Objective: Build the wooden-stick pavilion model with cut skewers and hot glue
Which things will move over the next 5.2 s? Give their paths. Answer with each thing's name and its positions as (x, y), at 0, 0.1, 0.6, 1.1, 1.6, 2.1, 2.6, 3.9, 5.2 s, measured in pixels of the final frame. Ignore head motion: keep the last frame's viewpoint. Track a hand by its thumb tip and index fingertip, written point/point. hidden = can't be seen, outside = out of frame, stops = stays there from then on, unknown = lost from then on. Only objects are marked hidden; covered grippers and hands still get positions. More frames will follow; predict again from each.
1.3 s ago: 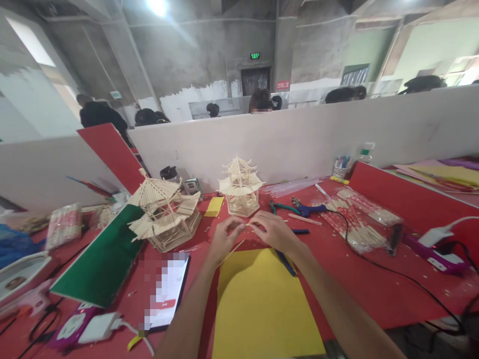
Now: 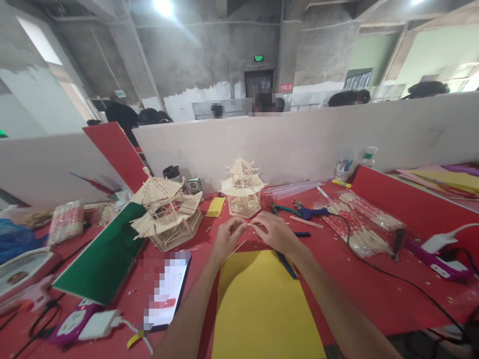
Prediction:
blue-handled cutters: (288, 250) (288, 250) (288, 250) (288, 250) (288, 250) (288, 250) (288, 250) (288, 250) (246, 228)
wooden stick: (250, 224) (250, 224) (250, 224) (250, 226) (250, 226) (250, 226) (250, 226) (250, 223) (225, 207)
left hand: (247, 227)/(247, 229) (247, 227)/(247, 229) (248, 227)/(247, 229) (245, 224)/(247, 227) (246, 226)/(246, 227) (246, 227)/(248, 227) (248, 230)/(250, 230) (246, 227)/(246, 227) (218, 213)/(219, 213)

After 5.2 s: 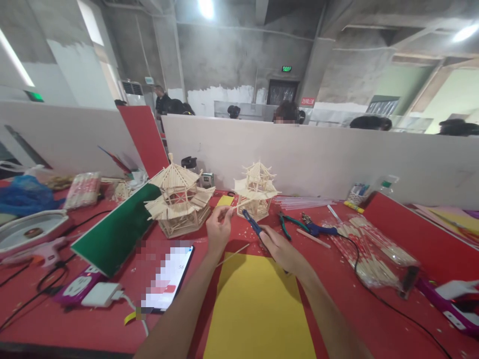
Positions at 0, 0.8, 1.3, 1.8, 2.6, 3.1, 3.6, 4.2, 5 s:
blue-handled cutters: (258, 230) (255, 233) (255, 232) (254, 228) (253, 226) (261, 220) (267, 219) (263, 237) (257, 236)
wooden stick: (239, 205) (254, 209) (260, 209) (259, 208) (260, 209) (266, 207) (276, 204) (255, 222) (255, 213)
left hand: (232, 210)/(232, 210) (239, 216)/(240, 217) (241, 217)/(241, 218) (240, 217)/(241, 218) (242, 218)/(243, 220) (244, 221)/(244, 223) (253, 243)/(254, 246) (247, 236)/(260, 226) (253, 238)/(258, 226)
right hand: (262, 233)/(255, 229) (257, 232)/(249, 231) (257, 231)/(249, 229) (257, 231)/(250, 229) (255, 231)/(250, 233) (264, 226)/(261, 235) (269, 225)/(268, 234) (262, 240)/(262, 242) (260, 242)/(266, 243)

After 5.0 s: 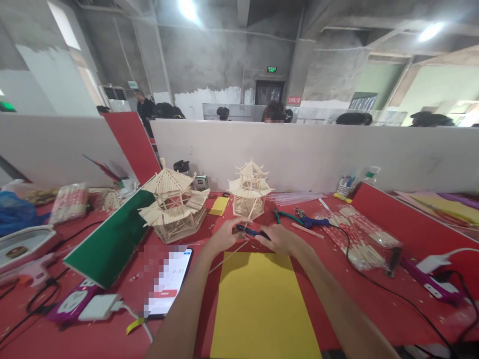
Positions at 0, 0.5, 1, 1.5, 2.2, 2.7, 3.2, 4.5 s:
blue-handled cutters: (254, 233) (254, 237) (272, 237) (289, 246) (301, 256) stops
wooden stick: (251, 211) (251, 214) (248, 216) (248, 222) (264, 219) (266, 220) (268, 217) (271, 216)
left hand: (250, 236)/(254, 224) (252, 242)/(256, 232) (251, 239)/(255, 234) (253, 240)/(259, 238) (257, 241)/(263, 240) (260, 236)/(259, 237) (257, 232)/(261, 230) (256, 230)/(260, 229)
right hand: (257, 238)/(263, 239) (259, 242)/(264, 240) (271, 240)/(279, 237) (282, 245)/(286, 236) (261, 223)/(262, 229) (263, 228)/(262, 225) (263, 225)/(264, 222) (263, 225)/(264, 221)

